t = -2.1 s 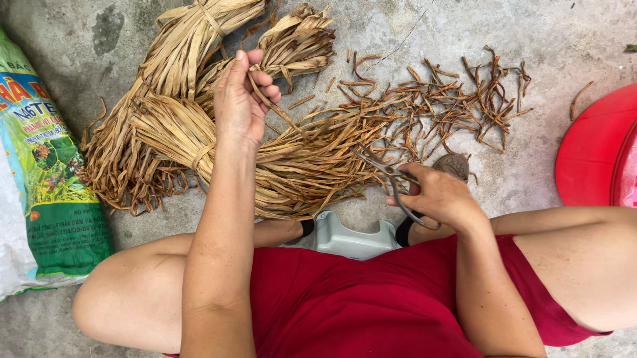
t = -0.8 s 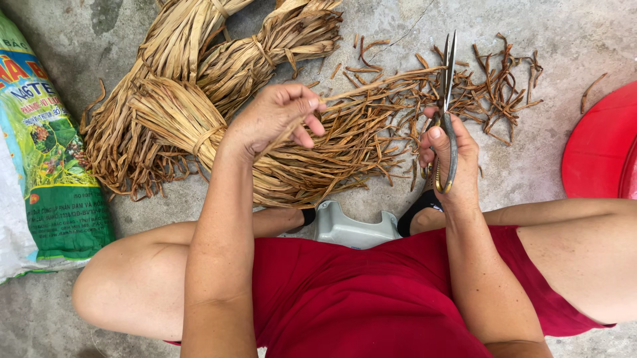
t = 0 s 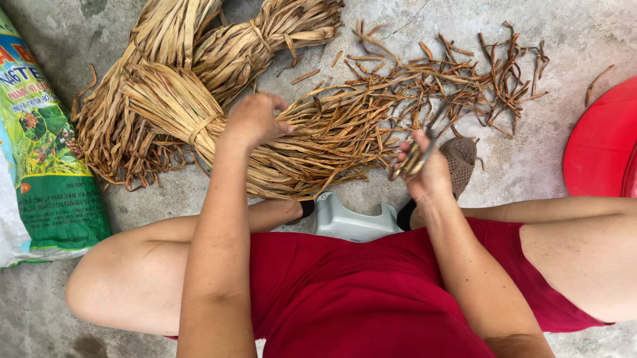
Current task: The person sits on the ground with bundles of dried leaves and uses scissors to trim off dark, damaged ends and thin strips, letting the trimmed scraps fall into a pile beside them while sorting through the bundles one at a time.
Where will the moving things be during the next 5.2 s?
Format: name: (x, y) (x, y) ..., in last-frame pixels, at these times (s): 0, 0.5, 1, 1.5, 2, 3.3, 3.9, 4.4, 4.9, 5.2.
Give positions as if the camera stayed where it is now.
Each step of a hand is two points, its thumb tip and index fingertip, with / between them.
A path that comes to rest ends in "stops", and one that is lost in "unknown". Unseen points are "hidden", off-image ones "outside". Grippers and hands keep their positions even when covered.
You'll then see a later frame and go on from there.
large metal scissors: (425, 142) (354, 155) (342, 150) (371, 126) (518, 86) (353, 148) (432, 106) (438, 106) (468, 103) (389, 126)
single dried leaf strip: hidden hidden hidden hidden hidden (320, 110) (315, 87) (321, 71) (253, 50) (126, 95)
left hand: (292, 129)/(284, 108) (280, 116)/(280, 110) (290, 132)/(298, 121) (257, 125)/(255, 116) (249, 116)/(250, 112) (316, 118)/(318, 111) (253, 116)/(252, 111) (240, 99)/(249, 88) (186, 79)/(192, 80) (94, 80)/(106, 75)
right hand: (421, 130)/(414, 133) (344, 164)/(343, 152) (333, 163)/(329, 147) (359, 140)/(360, 126) (515, 91)/(502, 82) (343, 162)/(338, 149) (421, 110)/(415, 107) (426, 107)/(421, 105) (458, 99)/(451, 97) (377, 130)/(376, 126)

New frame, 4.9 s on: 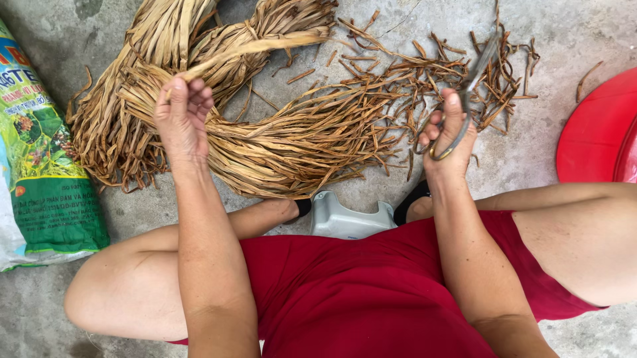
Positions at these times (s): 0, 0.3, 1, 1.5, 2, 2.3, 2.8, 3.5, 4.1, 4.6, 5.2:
large metal scissors: (461, 99) (384, 124) (358, 158) (371, 128) (360, 126) (376, 115) (439, 106) (441, 80) (323, 152) (432, 95) (382, 126)
bundle of dried leaves: (241, 151) (241, 151) (241, 151) (241, 151) (241, 151) (241, 151) (242, 154) (163, 110) outside (205, 119) (206, 108)
single dried leaf strip: (249, 50) (122, 94) hidden hidden hidden hidden hidden hidden hidden hidden hidden
left hand: (182, 79)/(188, 79) (90, 80)/(102, 74) (285, 131)/(279, 130) (263, 110)/(265, 111) (275, 123)/(275, 127) (269, 118)/(270, 121) (179, 117)/(167, 142) (59, 121)/(113, 72) (296, 209)/(294, 205) (216, 150)/(193, 98) (275, 102)/(268, 59)
right hand: (452, 95)/(444, 94) (373, 128)/(371, 124) (358, 167)/(361, 151) (362, 135)/(367, 121) (351, 134)/(351, 124) (361, 118)/(362, 112) (449, 90)/(436, 90) (440, 67)/(445, 63) (318, 150)/(315, 145) (433, 76)/(427, 76) (375, 118)/(371, 104)

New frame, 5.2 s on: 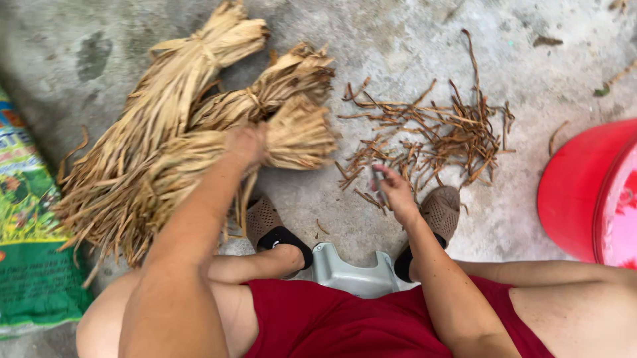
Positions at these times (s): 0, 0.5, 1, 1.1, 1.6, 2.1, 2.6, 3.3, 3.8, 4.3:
large metal scissors: (378, 181) (441, 166) (373, 151) (379, 153) (355, 182) (320, 186) (312, 184) (326, 193) (326, 192) (329, 199)
bundle of dried leaves: (204, 164) (188, 110) (236, 158) (236, 158) (236, 158) (234, 174) (230, 177) (249, 180) (257, 178) (257, 187)
left hand: (273, 157)/(266, 118) (244, 93)/(222, 69) (288, 52)/(296, 63) (286, 54)/(300, 66) (213, 84)/(210, 66) (271, 155)/(266, 152) (250, 132)/(247, 133) (295, 141)/(289, 134) (285, 133)/(288, 129) (304, 158)/(299, 141)
right hand: (371, 174)/(367, 160) (435, 155)/(439, 146) (369, 158)/(372, 144) (371, 164)/(377, 146) (354, 189)/(343, 179) (321, 181)/(308, 181) (310, 172)/(299, 177) (320, 188)/(313, 188) (317, 190)/(315, 189) (315, 193)/(315, 195)

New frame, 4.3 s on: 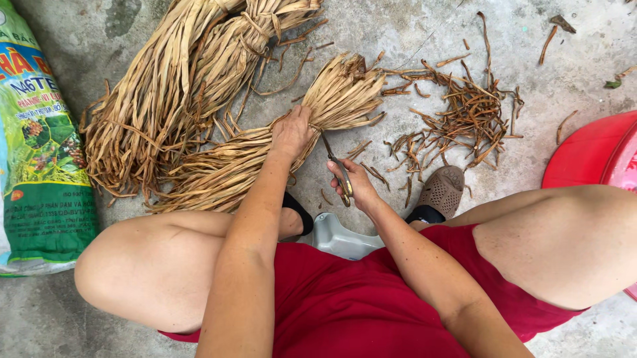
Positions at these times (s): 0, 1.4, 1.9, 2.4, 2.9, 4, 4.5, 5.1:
large metal scissors: (335, 164) (338, 162) (338, 160) (345, 161) (341, 160) (378, 141) (385, 152) (367, 149)
bundle of dried leaves: (267, 149) (272, 134) (272, 134) (272, 133) (275, 116) stops
left hand: (315, 124)/(311, 107) (268, 53)/(275, 39) (292, 92)/(297, 80) (301, 86)/(298, 99) (252, 45)/(229, 37) (338, 101)/(337, 109) (244, 42)/(260, 40) (358, 62)/(356, 52)
right hand: (323, 156)/(322, 161) (325, 155)/(326, 161) (327, 157)/(330, 164) (333, 154)/(334, 160) (329, 154)/(330, 160) (367, 134)/(370, 129) (372, 140)/(378, 141) (356, 145)/(360, 141)

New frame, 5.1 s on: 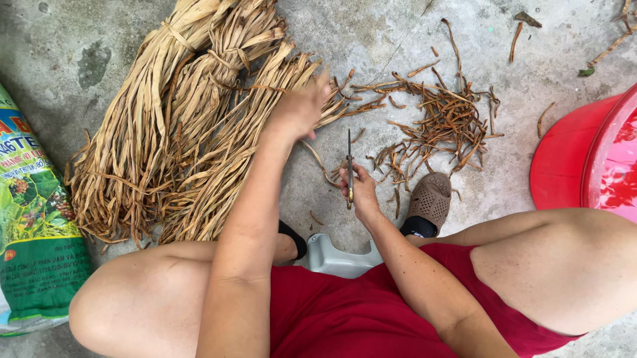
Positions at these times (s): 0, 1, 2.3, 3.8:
large metal scissors: (349, 167) (348, 164) (360, 166) (392, 150)
handful of dried leaf strips: hidden hidden (316, 130) (322, 110)
left hand: (326, 89)/(324, 77) (295, 131)/(284, 124) (324, 148)/(331, 144) (325, 127)/(320, 127)
right hand: (337, 165)/(342, 158) (336, 162)/(342, 154) (346, 210)/(349, 146) (370, 171)/(380, 136)

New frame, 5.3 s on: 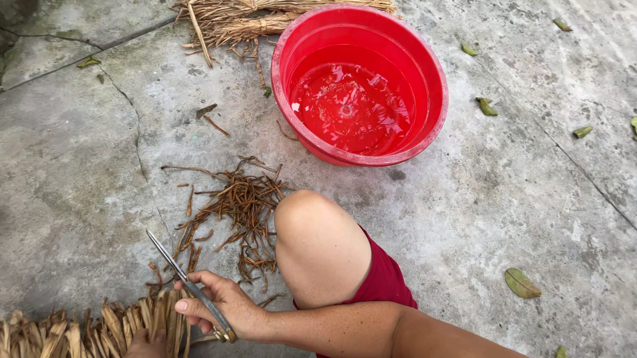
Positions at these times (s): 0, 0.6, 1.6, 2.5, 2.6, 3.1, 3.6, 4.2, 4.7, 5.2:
large metal scissors: (191, 286) (202, 296) (196, 311) (202, 274) (206, 272) (208, 273) (191, 318) (196, 331) (194, 305) (198, 288)
handful of dried leaf strips: hidden (71, 351) outside hidden hidden hidden outside outside outside hidden
left hand: (170, 318)/(155, 320) (89, 354)/(90, 346) outside (139, 339)/(132, 348) (155, 329)/(147, 340) (165, 314)/(152, 319) outside outside outside (126, 342)/(124, 347)
right hand: (179, 307)/(178, 292) (203, 324)/(188, 299) (195, 344)/(185, 315) (200, 296)/(196, 277) (204, 291)/(199, 274) (207, 293)/(200, 279) (198, 355)/(179, 316) outside/(183, 332) (196, 331)/(187, 309) (200, 313)/(192, 294)

